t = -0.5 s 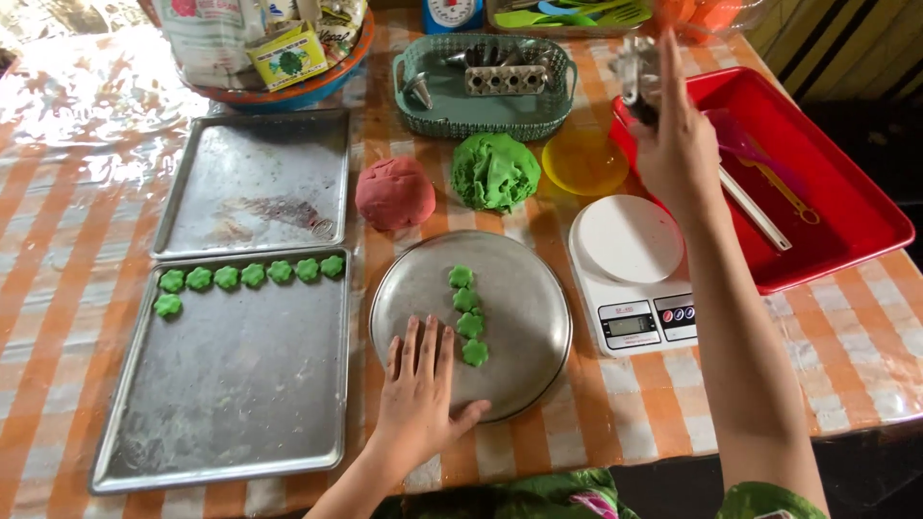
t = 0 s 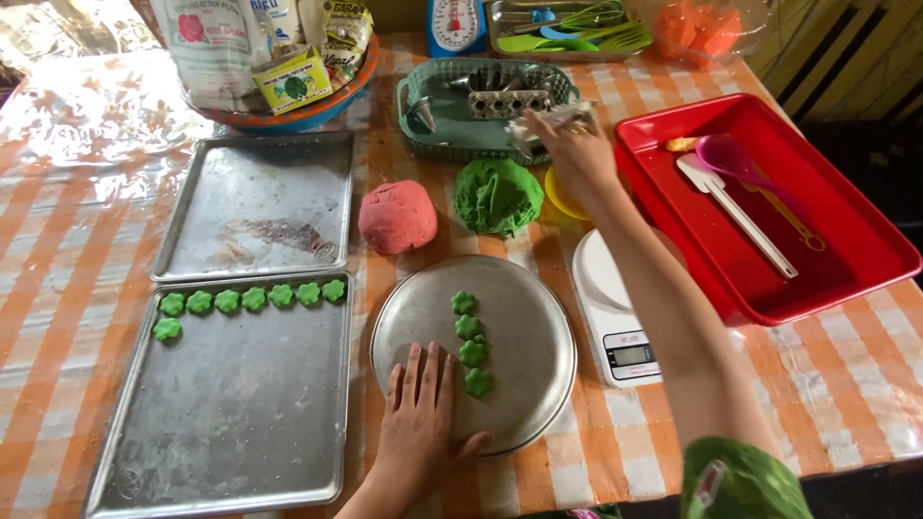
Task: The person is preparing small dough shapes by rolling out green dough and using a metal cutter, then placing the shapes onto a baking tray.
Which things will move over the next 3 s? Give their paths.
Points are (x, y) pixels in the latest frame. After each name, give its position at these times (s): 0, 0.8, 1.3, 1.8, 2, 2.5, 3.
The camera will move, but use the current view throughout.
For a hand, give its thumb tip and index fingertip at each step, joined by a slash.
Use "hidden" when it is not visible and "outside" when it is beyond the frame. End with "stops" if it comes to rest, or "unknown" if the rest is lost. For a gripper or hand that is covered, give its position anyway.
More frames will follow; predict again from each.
metal dough cutter: (552, 127) (514, 136) stops
green flower-shaped dough piece: (463, 303) (463, 303) (464, 297) (363, 283) (213, 293) (199, 323) (197, 323)
left hand: (490, 435)/(449, 357) (449, 303)/(464, 286) (468, 300)/(471, 282) (362, 293)/(372, 265) (221, 304)/(213, 281) (196, 324)/(184, 313) (165, 329)/(170, 316)
right hand: (573, 149)/(529, 113) (522, 335)/(498, 325) (516, 324)/(497, 323) stops

